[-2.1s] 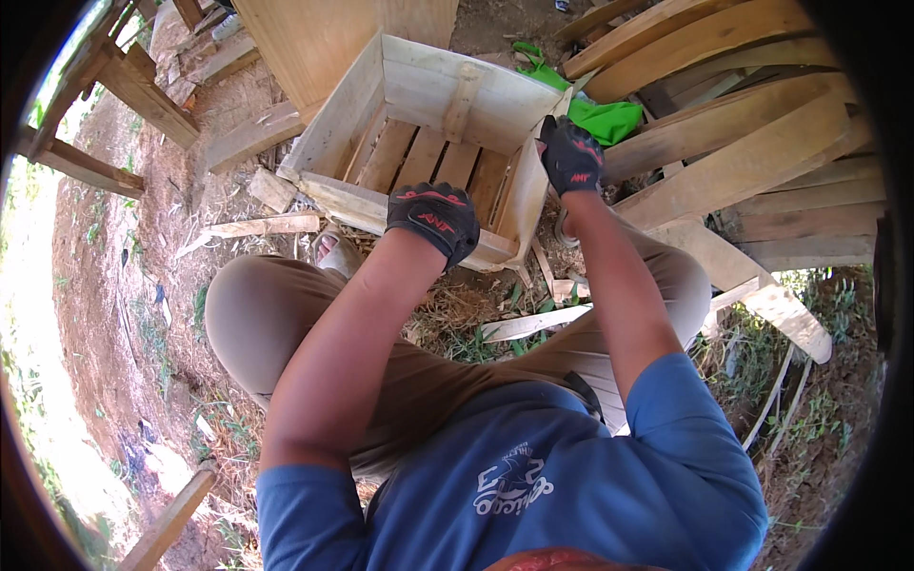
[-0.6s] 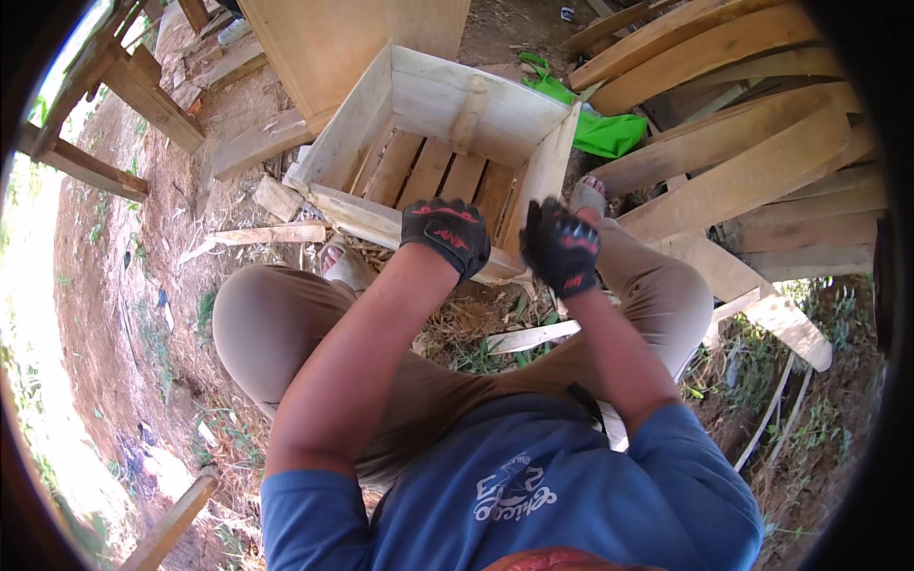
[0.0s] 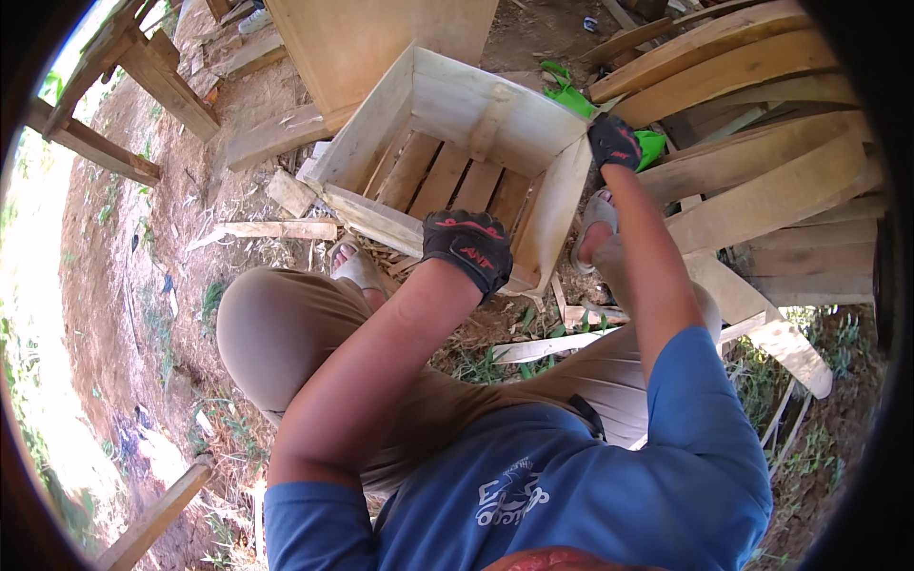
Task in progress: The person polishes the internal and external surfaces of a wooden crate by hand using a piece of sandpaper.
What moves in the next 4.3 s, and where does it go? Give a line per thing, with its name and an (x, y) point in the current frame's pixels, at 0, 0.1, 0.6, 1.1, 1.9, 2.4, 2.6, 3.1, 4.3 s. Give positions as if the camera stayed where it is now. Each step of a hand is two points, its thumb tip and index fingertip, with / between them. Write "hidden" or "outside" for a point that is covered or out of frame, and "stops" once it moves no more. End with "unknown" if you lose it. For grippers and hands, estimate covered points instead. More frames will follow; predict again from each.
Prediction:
wooden crate: (450, 167) (450, 167) (457, 166) (472, 165) (479, 163) (469, 161) (475, 163) (464, 166) (468, 168)
left hand: (489, 258)/(485, 248) (486, 255)/(482, 244) (491, 273)/(487, 238) (481, 286)/(487, 237) (474, 281)/(481, 232) (483, 281)/(487, 238) stops
right hand: (597, 125)/(607, 126) (580, 146)/(596, 145) (562, 201)/(579, 188) (590, 109)/(601, 113) (550, 203)/(571, 200) (578, 106)/(598, 109) (600, 100)/(606, 109) (546, 209)/(579, 188) (582, 138)/(598, 146)

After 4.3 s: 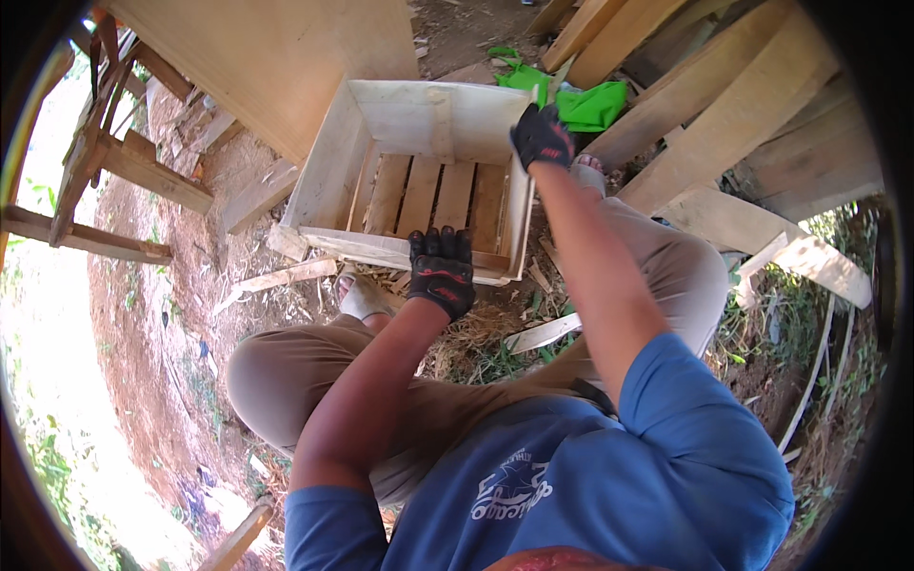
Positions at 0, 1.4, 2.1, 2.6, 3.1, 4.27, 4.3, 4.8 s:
wooden crate: (414, 178) (442, 183) (424, 182) (412, 181) stops
piece of sandpaper: hidden (525, 265) (530, 181) (531, 142) hidden hidden hidden (537, 129)
left hand: (464, 277)/(459, 234) (526, 257)/(519, 276) (471, 230)/(454, 231) (469, 227)/(456, 235) (469, 228)/(461, 231) stops
right hand: (523, 113)/(544, 115) (540, 284)/(530, 235) (510, 149)/(518, 142) (515, 154)/(521, 152) (525, 86)/(530, 92) (517, 113)/(526, 122) (518, 104)/(528, 114) (521, 137)/(536, 154)

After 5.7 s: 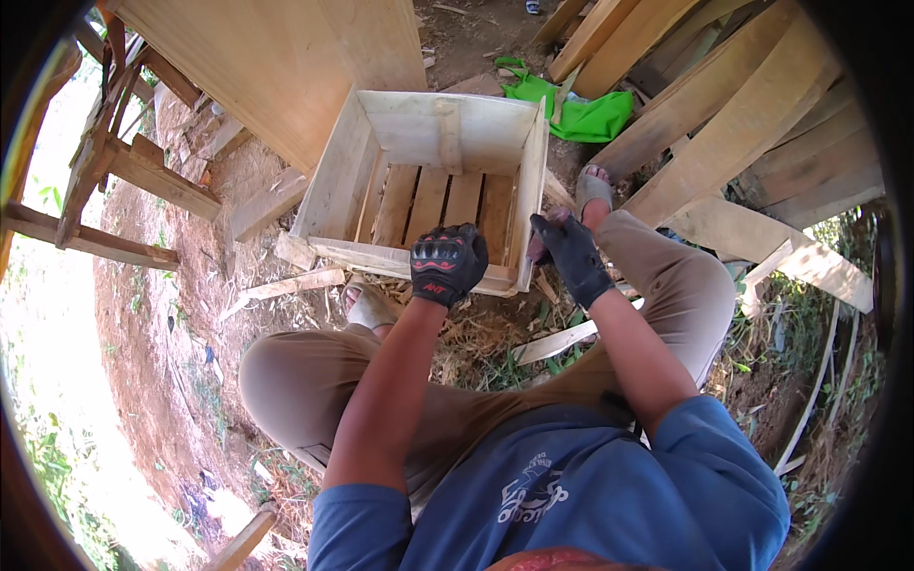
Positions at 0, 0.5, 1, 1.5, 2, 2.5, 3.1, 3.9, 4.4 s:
piece of sandpaper: (540, 243) (551, 228) (561, 216) (569, 205) hidden hidden hidden hidden (535, 250)
right hand: (538, 221)/(539, 232) (538, 186)/(538, 192) (553, 116)/(558, 127) (562, 186)/(570, 187) (550, 131)/(550, 137) (536, 184)/(540, 184) (536, 177)/(537, 174) (539, 128)/(540, 151) (533, 228)/(533, 245)

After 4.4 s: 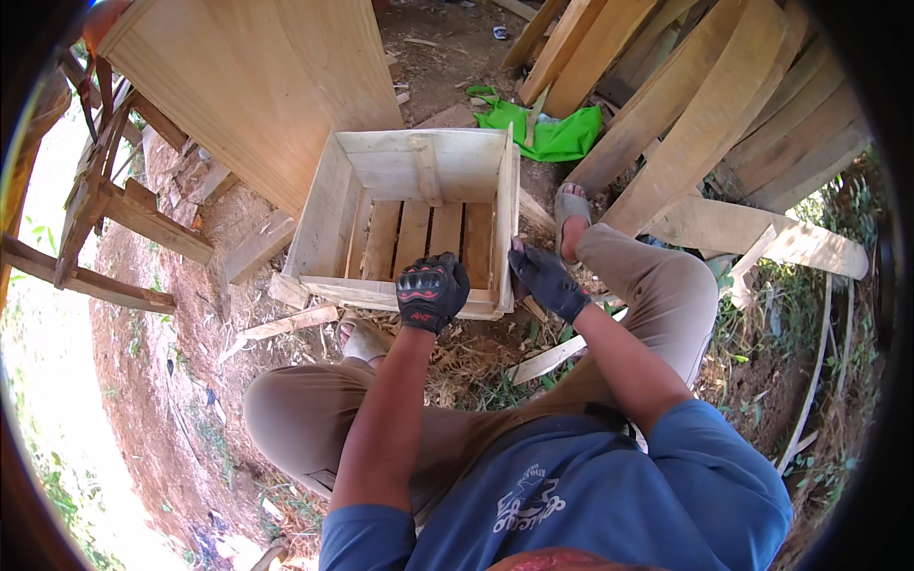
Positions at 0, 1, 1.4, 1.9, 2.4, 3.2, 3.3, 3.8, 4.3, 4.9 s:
piece of sandpaper: (517, 271) hidden hidden hidden hidden hidden hidden hidden (537, 336) (526, 329)
left hand: (456, 265)/(451, 268) (460, 267)/(455, 264) (457, 265)/(451, 262) (452, 265)/(448, 262) (452, 265)/(448, 260) (453, 265)/(449, 262) (457, 264)/(453, 260) (456, 263)/(449, 265) (521, 292)/(502, 263) (523, 343)/(511, 302)
right hand: (513, 251)/(514, 267) (516, 137)/(519, 139) (512, 195)/(516, 198) (511, 209)/(499, 237) (508, 145)/(501, 167) (508, 153)/(506, 176) (513, 138)/(512, 160) (509, 256)/(510, 287) (539, 302)/(538, 312) (687, 338)/(687, 335)

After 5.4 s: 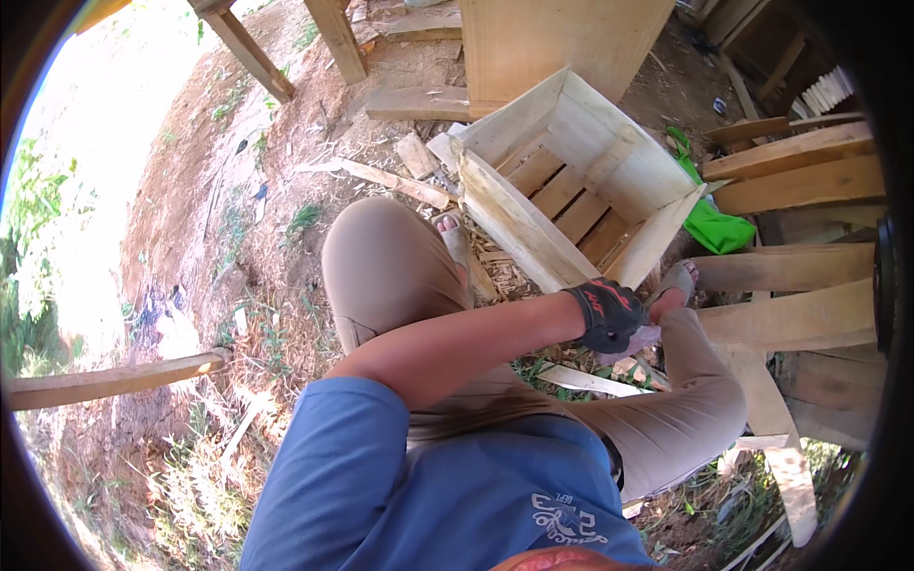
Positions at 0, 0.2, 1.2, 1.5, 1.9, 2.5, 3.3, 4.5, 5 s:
piece of sandpaper: (636, 343) (650, 336) (636, 314) (632, 322) (628, 321) (617, 338) (650, 324) (655, 252) (665, 236)
left hand: (619, 342)/(621, 325) (628, 340)/(622, 328) (611, 323)/(613, 307) (604, 327)/(608, 313) (610, 327)/(614, 315) (614, 339)/(603, 326) (642, 332)/(640, 308) (593, 254)/(594, 248) (590, 255)/(591, 249)
right hand: (654, 249)/(651, 257) (658, 254)/(656, 263) (662, 256)/(660, 270) (661, 254)/(660, 270) (664, 260)/(662, 278) (666, 246)/(663, 268) (663, 325)/(665, 306) (656, 259)/(654, 250) (647, 246)/(657, 230)

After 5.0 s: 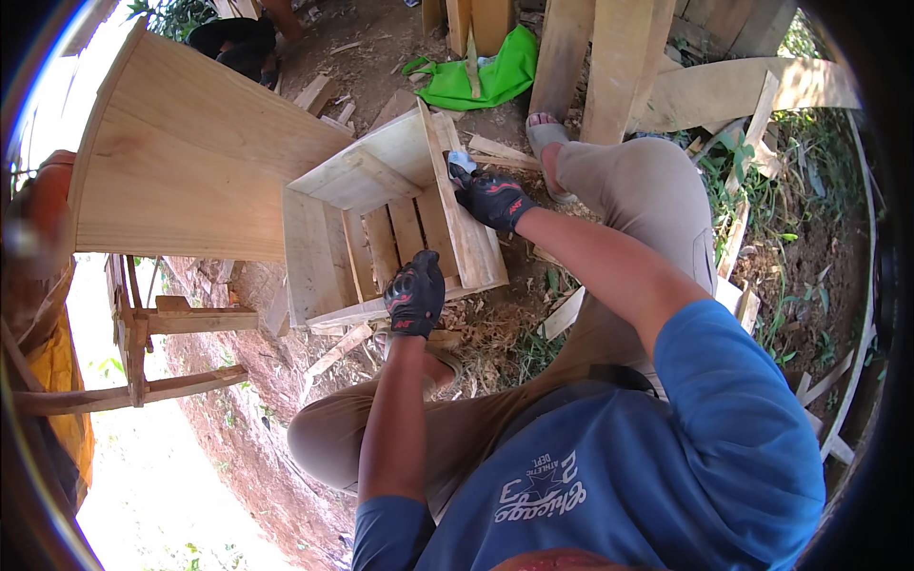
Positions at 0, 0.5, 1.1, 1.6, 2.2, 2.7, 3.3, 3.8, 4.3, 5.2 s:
piece of sandpaper: (460, 163) (470, 193) (465, 157) (446, 110) (470, 206) (439, 105) (465, 207) (438, 108) (477, 231) (462, 158)
right hand: (459, 192)/(453, 167) (474, 214)/(467, 199) (471, 174)/(460, 151) (447, 121)/(444, 114) (478, 229)/(469, 206) (435, 114)/(437, 114) (472, 229)/(461, 209) (435, 122)/(439, 120) (484, 255)/(472, 238) (466, 179)/(454, 160)

